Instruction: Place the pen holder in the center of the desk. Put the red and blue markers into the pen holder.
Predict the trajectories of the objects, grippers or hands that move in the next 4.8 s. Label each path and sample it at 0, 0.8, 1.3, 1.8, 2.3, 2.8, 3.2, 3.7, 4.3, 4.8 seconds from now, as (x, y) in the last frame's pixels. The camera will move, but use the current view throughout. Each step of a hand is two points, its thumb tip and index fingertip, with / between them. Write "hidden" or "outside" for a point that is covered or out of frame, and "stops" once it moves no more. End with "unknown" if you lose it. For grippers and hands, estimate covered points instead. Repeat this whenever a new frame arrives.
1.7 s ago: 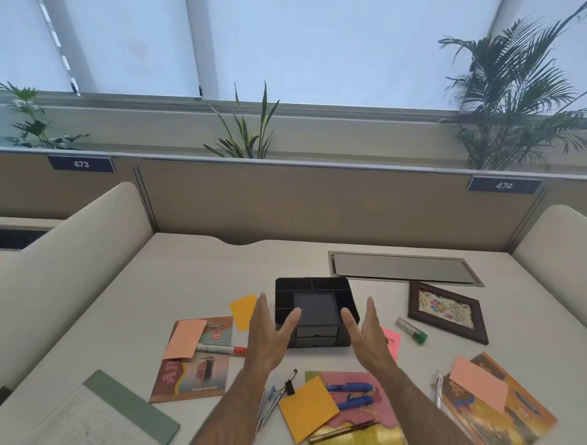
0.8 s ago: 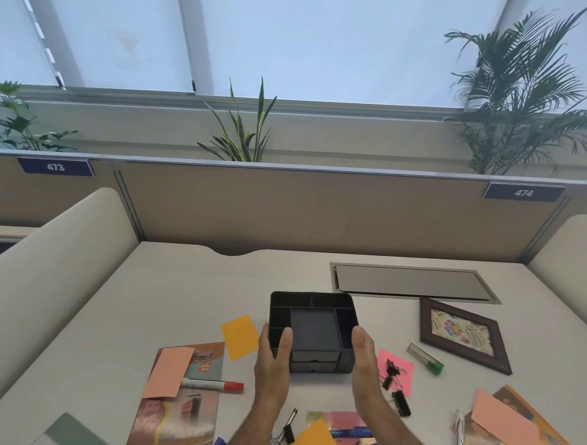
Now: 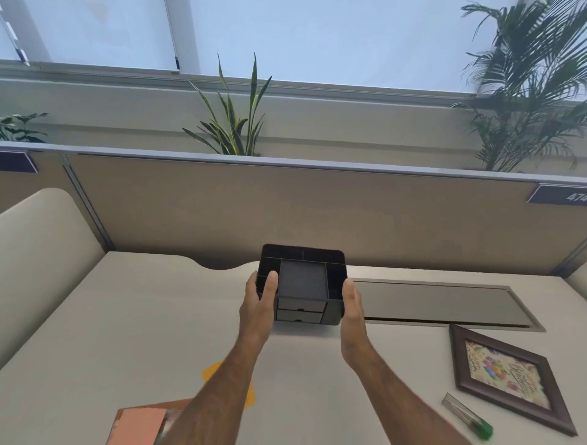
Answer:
red-capped marker: outside outside outside outside outside (264, 400) (280, 320) (291, 244) (298, 252) (268, 257)
left hand: (272, 273)/(266, 268) (274, 274)/(268, 269) (271, 277)/(250, 272) (258, 345)/(244, 332) outside (270, 402)/(272, 397) (273, 345)/(258, 322) (276, 381)/(253, 355) (275, 378)/(253, 350) (261, 365)/(250, 338)
right hand: (345, 279)/(344, 277) (337, 281)/(339, 275) (345, 278)/(345, 280) (349, 342)/(358, 331) (311, 417)/(317, 400) (267, 398)/(272, 384) (288, 301)/(292, 298) (291, 236)/(295, 230) (294, 252)/(299, 251) (313, 271)/(313, 269)

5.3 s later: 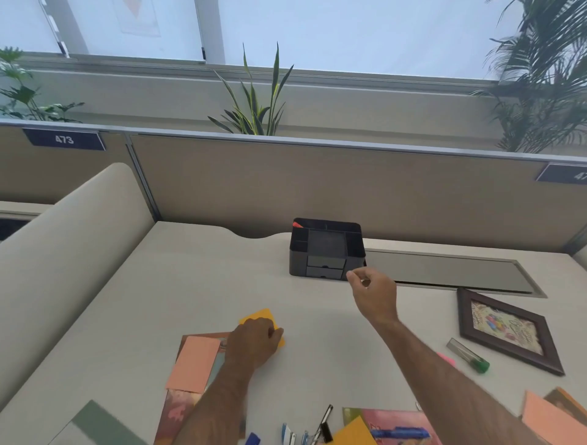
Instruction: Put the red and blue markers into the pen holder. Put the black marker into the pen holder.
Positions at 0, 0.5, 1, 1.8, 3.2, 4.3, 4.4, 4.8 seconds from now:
blue-capped marker: (252, 439) (252, 439) outside (331, 268) (325, 223) stops
left hand: (280, 325)/(268, 337) outside/(256, 426) (271, 434)/(267, 411) (306, 330)/(292, 314) (302, 347)/(290, 324) (299, 363)/(284, 356) (301, 368)/(285, 358) (300, 375)/(285, 357)
right hand: (351, 273)/(349, 278) (350, 314)/(347, 316) (315, 352)/(318, 340) (325, 266)/(334, 236) (327, 226)/(328, 217) (366, 366)/(375, 337) (369, 377)/(379, 344) (376, 376)/(389, 345)

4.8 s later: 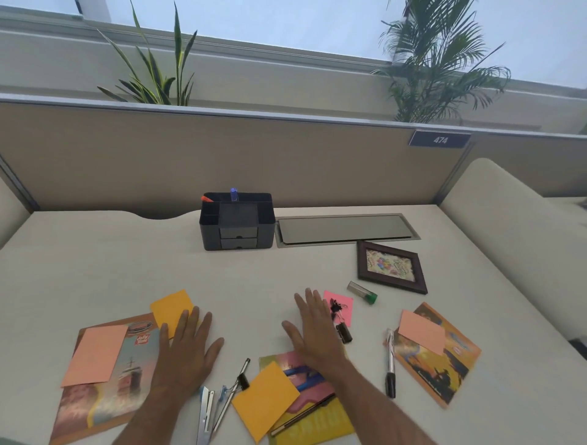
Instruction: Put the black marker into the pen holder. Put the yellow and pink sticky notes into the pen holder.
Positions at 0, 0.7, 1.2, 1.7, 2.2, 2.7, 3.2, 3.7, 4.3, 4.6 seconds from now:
black-capped marker: (390, 363) (386, 365) (274, 288) (215, 210) (213, 181) (222, 197) (212, 198) stops
yellow sticky note: (172, 310) (172, 310) (172, 310) (172, 310) (172, 310) (172, 310) (172, 310) (179, 313) (221, 272) (236, 254)
left hand: (217, 336)/(204, 325) (217, 336)/(205, 329) (273, 299)/(266, 274) (216, 207)/(209, 197) (211, 175)/(208, 168) (219, 189)/(215, 186) (196, 220)/(186, 218) (184, 320)/(168, 288) (214, 265)/(208, 266) (226, 254)/(218, 253)
right hand: (285, 320)/(297, 294) (382, 332)/(385, 326) (283, 276)/(284, 280) (261, 278)/(269, 273) (263, 292)/(272, 279) (263, 290)/(273, 278) (264, 288)/(273, 277) (264, 291)/(275, 292) (234, 270)/(242, 257) (246, 254)/(251, 245)

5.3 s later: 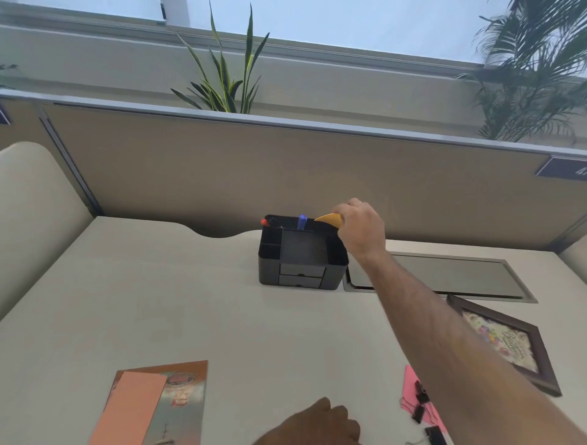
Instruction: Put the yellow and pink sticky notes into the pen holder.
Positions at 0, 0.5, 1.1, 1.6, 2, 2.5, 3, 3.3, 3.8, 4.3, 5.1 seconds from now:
yellow sticky note pad: hidden (339, 436) (312, 307) (323, 243) (333, 215) (323, 224) (319, 230) stops
salmon-pink sticky note: (129, 408) (129, 408) (129, 408) (129, 408) (129, 408) (129, 408) (129, 408) (129, 408) (129, 408) (129, 413) (274, 341)
left hand: outside (339, 428)/(351, 429) (310, 286)/(308, 289) (299, 309)/(282, 290) (291, 335)/(274, 309) (290, 336)/(274, 309) (291, 337)/(274, 312) (286, 334)/(272, 317) (202, 361)/(188, 350) (151, 407)/(107, 382) (274, 318)/(274, 321)
right hand: (351, 222)/(338, 216) (342, 230)/(330, 224) (300, 266)/(298, 251) (338, 240)/(332, 239) (352, 213)/(345, 212) (340, 229)/(329, 223) (337, 227)/(331, 223) (320, 272)/(321, 263) (297, 364)/(320, 326) (299, 369)/(320, 328) (288, 350)/(307, 298)

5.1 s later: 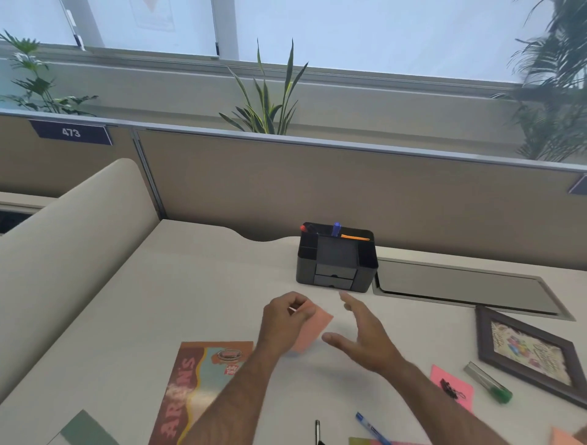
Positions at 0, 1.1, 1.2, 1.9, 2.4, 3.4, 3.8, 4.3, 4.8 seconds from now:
salmon-pink sticky note: (312, 326) (362, 225) (360, 227) (352, 235) stops
bright pink sticky note: (452, 387) (452, 387) (452, 387) (452, 387) (452, 387) (454, 392) (448, 350) (372, 319) (365, 256)
left hand: (312, 306)/(312, 308) (338, 336)/(321, 311) (338, 335)/(321, 310) (337, 334)/(319, 307) (339, 332)/(321, 302) (339, 332)/(322, 300) (338, 332)/(321, 304) (346, 321)/(341, 306) (352, 253)/(354, 245)
right hand: (324, 333)/(340, 293) (379, 217)/(367, 214) (377, 221)/(363, 217) (369, 238)/(354, 229) (410, 317)/(412, 306) (441, 381)/(447, 373) (446, 342)/(448, 336) (375, 315)/(380, 306) (367, 323)/(375, 315)

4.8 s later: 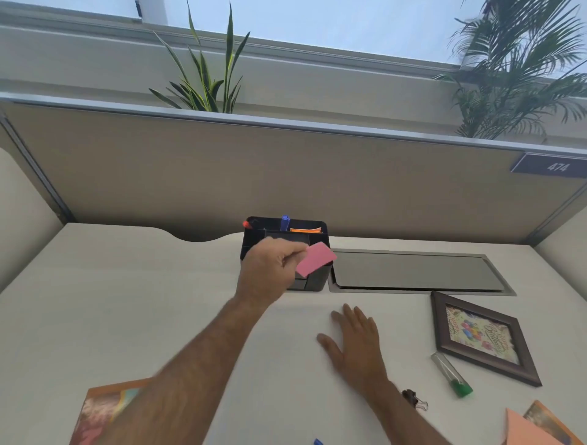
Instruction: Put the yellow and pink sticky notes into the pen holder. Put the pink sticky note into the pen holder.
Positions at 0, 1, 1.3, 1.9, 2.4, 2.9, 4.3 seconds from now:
bright pink sticky note: (316, 259) (315, 228) stops
salmon-pink sticky note: (527, 429) (527, 429) (527, 429) (527, 429) (527, 429) outside (336, 310)
left hand: (300, 254)/(303, 244) (299, 227)/(306, 225) (309, 233)/(309, 219) (312, 330)/(308, 322) (311, 340)/(302, 312) (311, 340)/(302, 312) (324, 297)/(329, 293)
right hand: (323, 330)/(332, 316) (322, 337)/(332, 318) (323, 336)/(332, 316) (328, 334)/(334, 309) (445, 367)/(449, 356) outside/(518, 410) (334, 310)/(339, 302)

